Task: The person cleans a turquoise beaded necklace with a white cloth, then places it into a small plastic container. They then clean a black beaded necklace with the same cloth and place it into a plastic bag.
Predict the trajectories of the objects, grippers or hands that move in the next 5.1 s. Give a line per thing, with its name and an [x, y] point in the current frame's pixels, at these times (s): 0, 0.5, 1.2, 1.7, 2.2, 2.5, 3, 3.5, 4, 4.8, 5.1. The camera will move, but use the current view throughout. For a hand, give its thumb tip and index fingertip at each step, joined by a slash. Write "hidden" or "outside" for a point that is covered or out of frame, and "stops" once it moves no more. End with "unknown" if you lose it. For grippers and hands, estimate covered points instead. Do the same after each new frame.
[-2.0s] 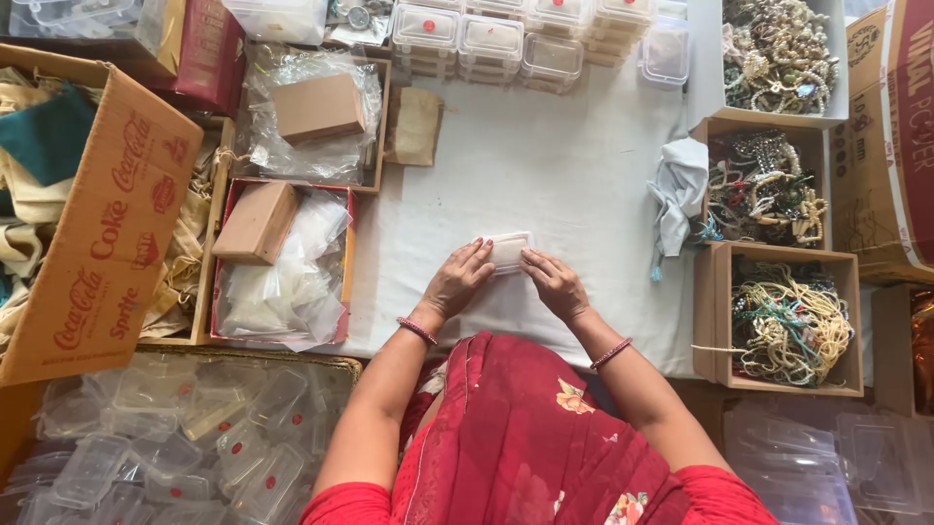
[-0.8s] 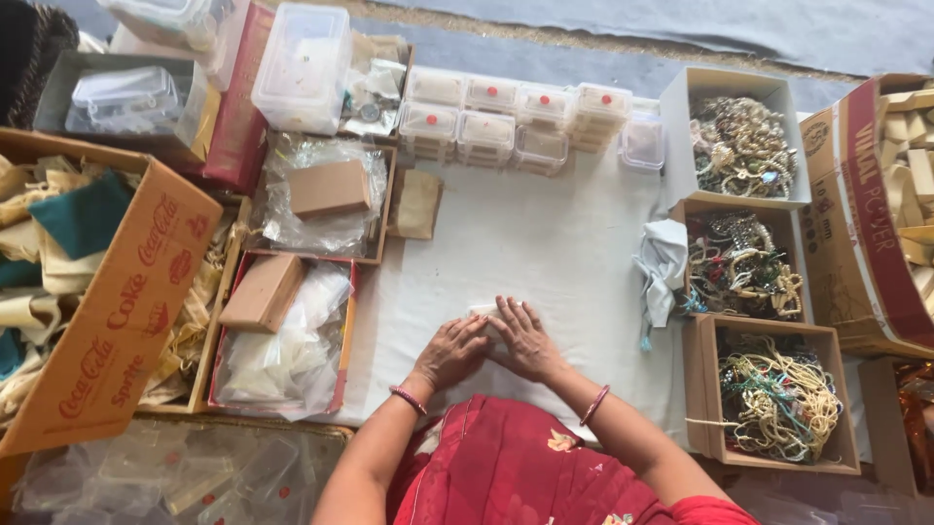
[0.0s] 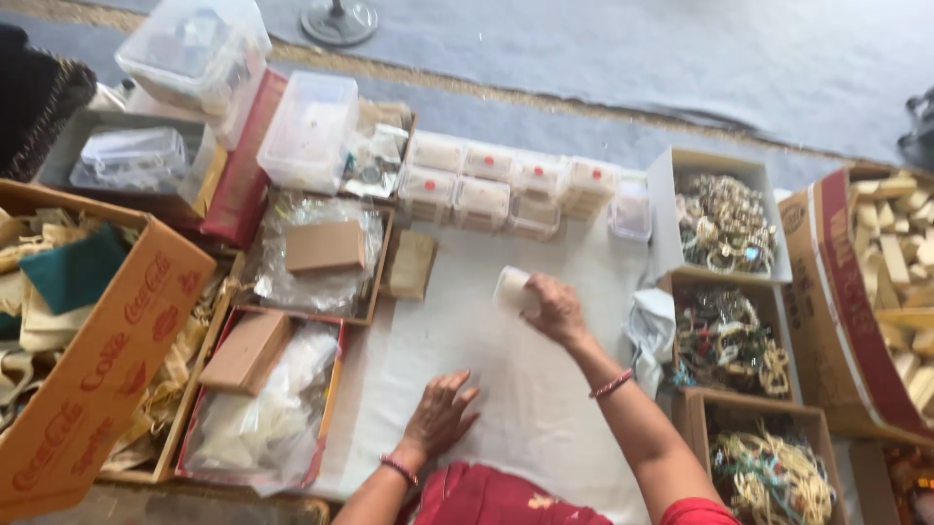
small clear plastic lidded container: [515, 290] [534, 202] [529, 196] stops
turquoise beaded necklace: hidden hidden hidden hidden hidden hidden [816, 454] [809, 466] [834, 493] [781, 428] [571, 382]
left hand: [475, 416]/[475, 388] [480, 409]/[475, 385] [499, 419]/[504, 411] [508, 397]/[506, 371] [504, 396]/[502, 366] [506, 395]/[505, 366] [510, 403]/[508, 369] [689, 443]/[700, 416] [909, 455]/[902, 459] [736, 335]/[748, 321] [485, 334]/[484, 325]
right hand: [524, 315]/[528, 284] [538, 221]/[535, 194] [636, 409]/[637, 401] [756, 416]/[761, 402] [806, 426]/[791, 407] [728, 433]/[722, 417] [830, 446]/[817, 447] [827, 452]/[820, 437] [830, 484]/[873, 473] [872, 464]/[873, 459] [666, 400]/[677, 361]

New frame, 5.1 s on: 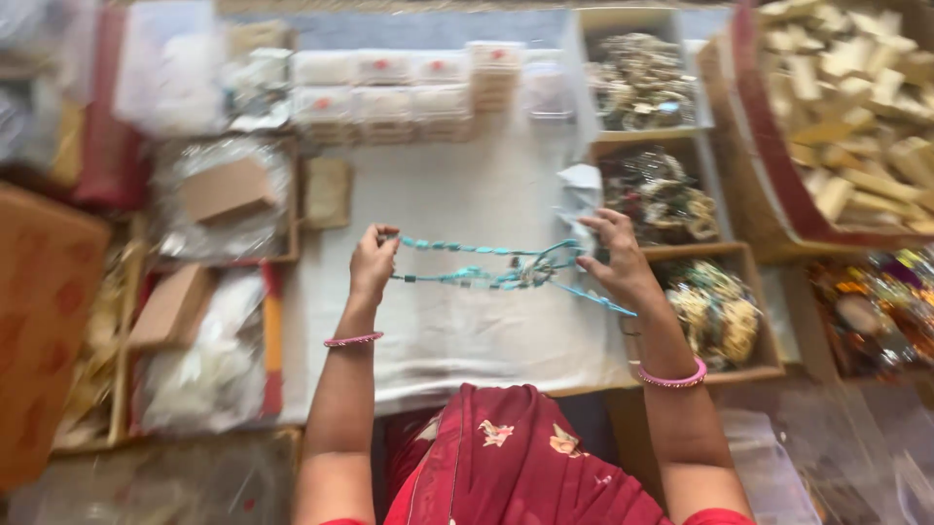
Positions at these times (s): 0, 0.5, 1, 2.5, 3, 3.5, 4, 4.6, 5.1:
turquoise beaded necklace: [489, 265] [449, 288] [455, 292] [422, 285] [412, 285] [416, 286] [467, 247] [410, 266] [440, 255]
white cleaning cloth: [579, 201] [579, 201] [579, 201] [563, 218] [570, 221] [571, 224] [560, 245] [423, 239] [387, 248]
left hand: [401, 237]/[401, 230] [455, 324]/[451, 293] [521, 283]/[526, 282] [406, 288]/[388, 262] [387, 271]/[388, 262] [402, 264]/[399, 260] [417, 230]/[417, 221] [353, 289]/[356, 278] [353, 290]/[350, 279]
right hand: [577, 262]/[581, 221] [513, 305]/[526, 288] [556, 288]/[557, 291] [540, 251]/[540, 240] [541, 254]/[546, 253] [535, 257]/[547, 229] [542, 267]/[534, 244] [431, 269]/[420, 259] [373, 297]/[365, 273]

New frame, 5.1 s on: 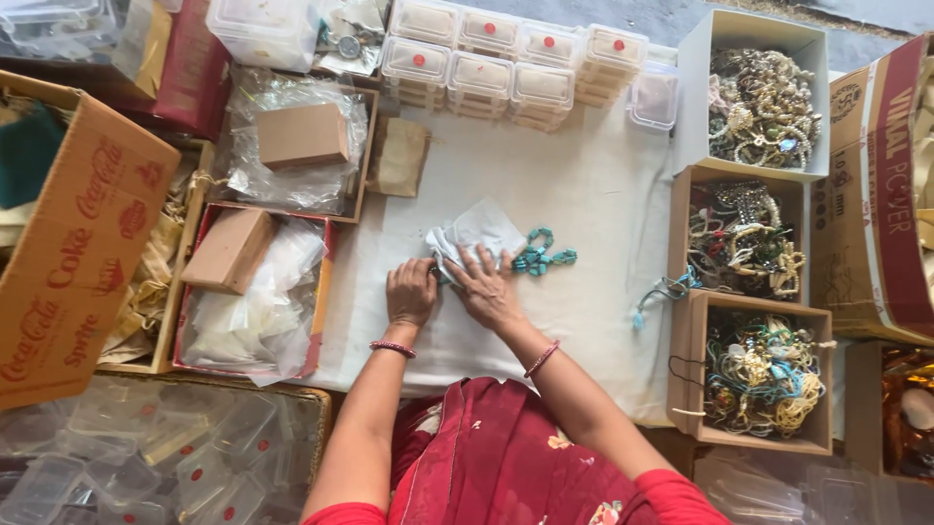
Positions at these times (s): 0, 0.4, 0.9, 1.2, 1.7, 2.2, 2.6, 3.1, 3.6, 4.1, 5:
turquoise beaded necklace: [528, 257] [513, 263] [507, 264] [568, 257] [649, 240] [527, 262] [491, 272] [478, 280] [521, 275] [494, 284] [472, 274]
white cleaning cloth: [476, 238] [596, 236] [570, 243] [633, 268] [665, 290] [471, 245] [583, 227] [525, 247] [467, 264] [548, 236] [508, 251]
left hand: [431, 273]/[431, 262] [433, 270]/[434, 261] [437, 273]/[435, 265] [570, 219]/[556, 229] [605, 215]/[606, 210] [431, 268]/[425, 276] [422, 274]/[411, 274] [416, 278]/[407, 277] [447, 283]/[447, 276] [440, 287]/[437, 278] [429, 278]/[430, 270]
right hand: [455, 287]/[450, 260] [583, 253]/[583, 239] [572, 282]/[564, 264] [616, 304]/[619, 276] [644, 319]/[664, 292] [463, 293]/[464, 266] [569, 254]/[574, 238] [540, 283]/[534, 265] [466, 301]/[459, 274] [547, 266]/[546, 249] [530, 290]/[516, 274]

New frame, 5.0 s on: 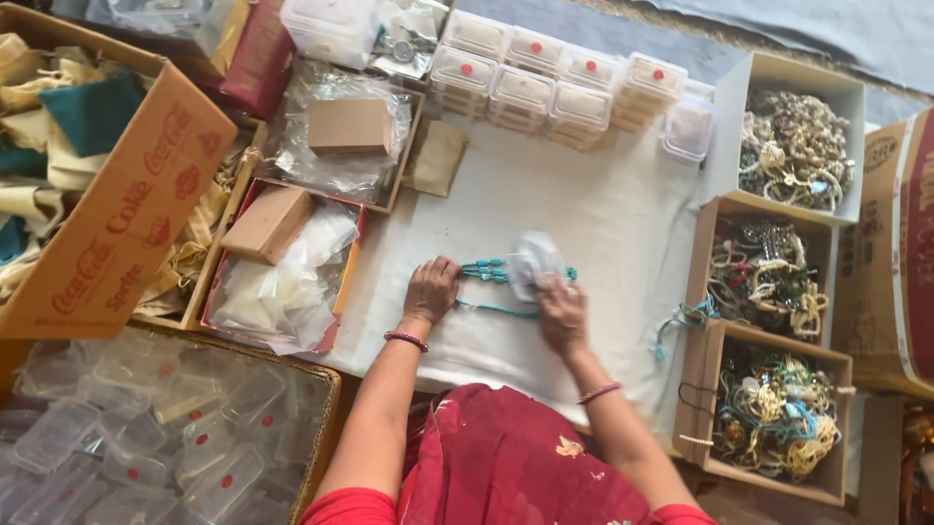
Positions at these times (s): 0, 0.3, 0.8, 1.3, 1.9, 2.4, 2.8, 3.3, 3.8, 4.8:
turquoise beaded necklace: [496, 280] [497, 277] [543, 291] [670, 272] [575, 265] [535, 274] [514, 277] [546, 271] [549, 268] [517, 270]
white cleaning cloth: [534, 264] [548, 229] [632, 279] [673, 317] [511, 239] [619, 238] [554, 261] [486, 266] [504, 242] [596, 244]
left hand: [454, 279]/[456, 271] [464, 276]/[455, 259] [480, 292]/[464, 291] [731, 249]/[726, 225] [477, 300]/[488, 291] [465, 296]/[460, 284] [462, 295]/[455, 273] [461, 290]/[458, 275] [456, 285]/[449, 270] [444, 280]/[447, 267]
right hand: [551, 304]/[539, 287] [547, 263]/[546, 248] [632, 306]/[634, 282] [666, 330]/[671, 316] [530, 286]/[507, 250] [617, 279]/[610, 259] [570, 287]/[563, 276] [506, 295]/[492, 280] [517, 277]/[505, 256] [583, 275]/[582, 255]

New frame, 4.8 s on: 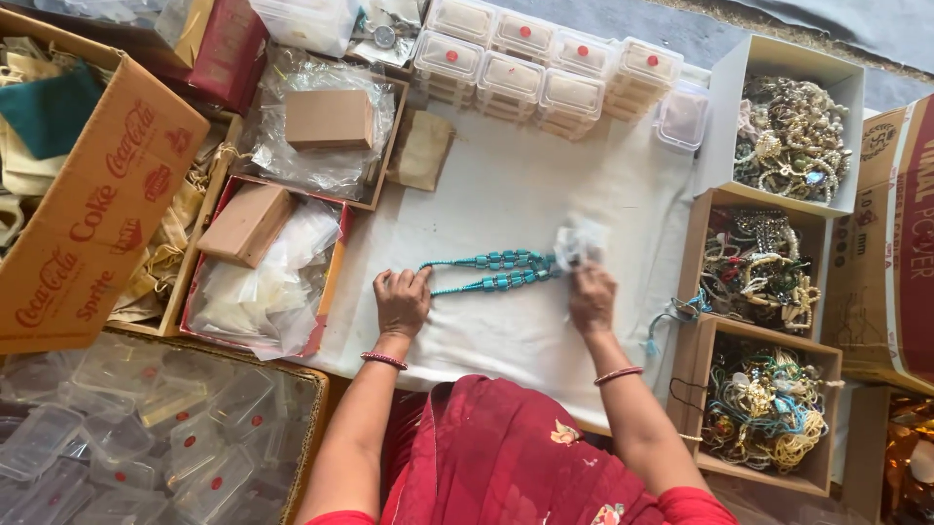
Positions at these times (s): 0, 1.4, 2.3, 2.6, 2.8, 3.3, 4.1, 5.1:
turquoise beaded necklace: [499, 271] [518, 281] [549, 291] [540, 284] [539, 290] [544, 288] [548, 294] [505, 270]
white cleaning cloth: [579, 245] [619, 261] [621, 268] stops
left hand: [425, 283]/[427, 269] [433, 280]/[425, 272] [548, 251]/[557, 270] [536, 246]/[551, 241] [546, 264]/[545, 248] [551, 264]/[563, 275] [553, 301]/[550, 301] [506, 266]/[493, 265]
right hand: [567, 275]/[566, 255] [613, 289]/[611, 274] [557, 285]/[554, 284] [538, 292]/[535, 274] [541, 304]/[542, 293] [540, 291]/[540, 280] [555, 288]/[556, 273] [515, 297]/[510, 277]

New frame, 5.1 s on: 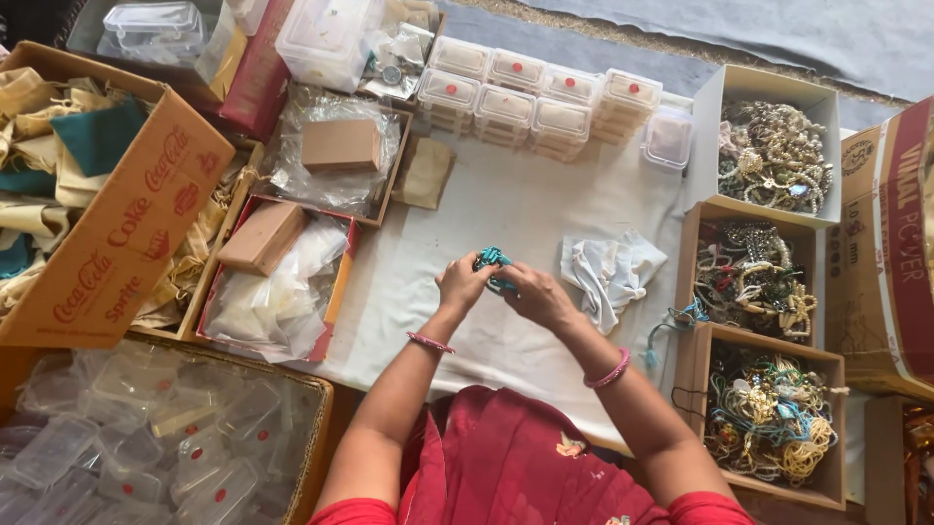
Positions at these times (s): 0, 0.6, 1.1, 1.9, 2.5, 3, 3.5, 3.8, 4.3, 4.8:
turquoise beaded necklace: [495, 268] [509, 285] [501, 288] [498, 282] [495, 287] [518, 294] [532, 303] [527, 294] [534, 292] [528, 300]
small clear plastic bag: hidden hidden hidden hidden [320, 58] [531, 216] [505, 256] [494, 277] [487, 265] [496, 269]
left hand: [496, 265]/[484, 266] [517, 297]/[520, 290] [512, 292]/[488, 271] [360, 126]/[371, 118] [337, 65]/[328, 64] [512, 212]/[511, 193] [481, 263]/[489, 247] [484, 329]/[500, 302] [504, 285]/[500, 285] [502, 279]/[504, 284]
right hand: [504, 291]/[497, 272] [508, 284]/[494, 270] [509, 278]/[502, 269] [509, 265]/[499, 259] [505, 270]/[495, 265] [533, 277]/[524, 269] [542, 284]/[533, 282] [538, 275]/[529, 272] [551, 276]/[542, 269] [540, 285]/[528, 278]

